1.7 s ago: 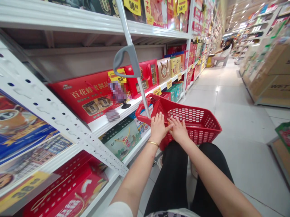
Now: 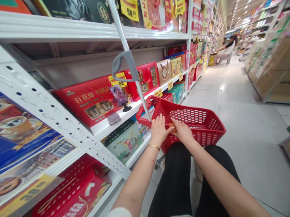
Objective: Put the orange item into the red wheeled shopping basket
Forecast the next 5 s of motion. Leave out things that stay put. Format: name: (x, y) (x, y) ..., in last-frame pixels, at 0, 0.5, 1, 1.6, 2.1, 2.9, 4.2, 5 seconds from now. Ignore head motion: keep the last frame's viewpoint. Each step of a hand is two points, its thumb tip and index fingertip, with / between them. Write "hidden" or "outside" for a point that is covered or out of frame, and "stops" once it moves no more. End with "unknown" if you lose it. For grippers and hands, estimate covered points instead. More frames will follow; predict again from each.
small orange cloth: (173, 127) (191, 130) (177, 128) (178, 128) (180, 127) (173, 131) (180, 129) (183, 127)
left hand: (173, 126)/(164, 116) (173, 126)/(164, 116) (173, 126)/(164, 116) (173, 126)/(164, 117) (172, 128)/(165, 118) (169, 121)/(163, 113) (174, 129)/(166, 115) (176, 130)/(166, 115)
right hand: (172, 129)/(172, 118) (186, 130)/(189, 123) (174, 131)/(175, 123) (175, 130)/(178, 119) (176, 124)/(177, 122) (170, 131)/(170, 126) (176, 131)/(178, 121) (178, 126)/(182, 119)

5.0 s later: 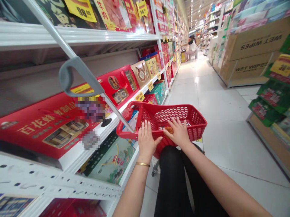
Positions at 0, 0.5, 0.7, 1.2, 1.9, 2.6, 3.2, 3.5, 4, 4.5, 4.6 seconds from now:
small orange cloth: (169, 130) (175, 130) (166, 132) (173, 131) (172, 131) (169, 132) (172, 132) (161, 133) (157, 133) (163, 133) (162, 133)
right hand: (164, 130)/(166, 121) (174, 126)/(173, 122) (163, 128)/(163, 124) (170, 127)/(170, 123) (170, 126)/(170, 124) (167, 127)/(166, 125) (170, 127)/(169, 125) (161, 129)/(160, 126) (156, 129)/(155, 126) (162, 128)/(161, 125) (154, 130)/(152, 127)

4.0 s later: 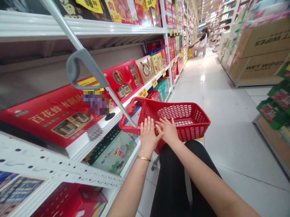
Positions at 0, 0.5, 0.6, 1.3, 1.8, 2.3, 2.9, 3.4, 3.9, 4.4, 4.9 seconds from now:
small orange cloth: (159, 128) (164, 129) (164, 129) (162, 129) (168, 129) (181, 126) (184, 126) (182, 127) (177, 127) (177, 127) (187, 128)
right hand: (158, 125)/(157, 122) (164, 124)/(163, 122) (156, 126)/(155, 123) (162, 125)/(161, 123) (168, 124)/(166, 123) (180, 121)/(179, 122) (182, 121)/(182, 119) (182, 123)/(181, 119) (178, 124)/(177, 118) (176, 125)/(175, 121) (189, 120)/(187, 119)

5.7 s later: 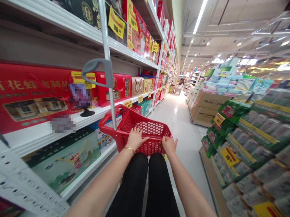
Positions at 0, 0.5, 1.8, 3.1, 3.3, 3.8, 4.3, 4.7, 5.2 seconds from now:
small orange cloth: (162, 143) (149, 140) (148, 140) (144, 139) (145, 140) (146, 141) stops
left hand: (148, 136)/(142, 130) (149, 136)/(141, 132) (147, 137)/(141, 135) (138, 133)/(130, 126) (137, 134)/(131, 127) (138, 134)/(131, 127) (138, 135)/(132, 127) (138, 135)/(133, 126) (137, 137)/(133, 126)
right hand: (164, 137)/(162, 140) (149, 135)/(150, 139) (149, 135)/(150, 140) (145, 133)/(144, 134) (135, 133)/(133, 134) (147, 135)/(145, 136) (150, 135)/(148, 135) (135, 133)/(135, 131) (141, 134)/(141, 131)

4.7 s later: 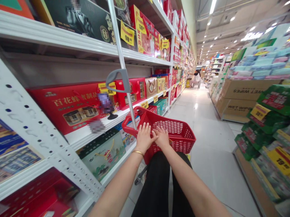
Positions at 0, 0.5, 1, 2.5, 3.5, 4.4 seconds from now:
small orange cloth: (167, 140) (167, 141) (167, 141) (157, 132) (158, 135) (159, 136)
right hand: (153, 132)/(153, 130) (160, 133)/(159, 130) (167, 134)/(167, 130) (162, 127)/(163, 132) (158, 136)/(159, 128) (156, 137)/(160, 128)

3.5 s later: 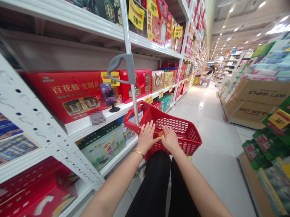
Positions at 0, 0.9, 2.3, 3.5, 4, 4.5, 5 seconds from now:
small orange cloth: (161, 134) (163, 135) (163, 135) (163, 134) (170, 138) (155, 134) (155, 133)
left hand: (161, 137)/(155, 124) (160, 136)/(156, 124) (160, 136)/(155, 123) (154, 138)/(151, 123) (154, 137)/(151, 123) stops
right hand: (162, 135)/(163, 127) (159, 136)/(165, 126) (161, 133)/(164, 127) (160, 132)/(164, 126) (167, 137)/(170, 133) (152, 134)/(154, 129) (153, 134)/(155, 130)

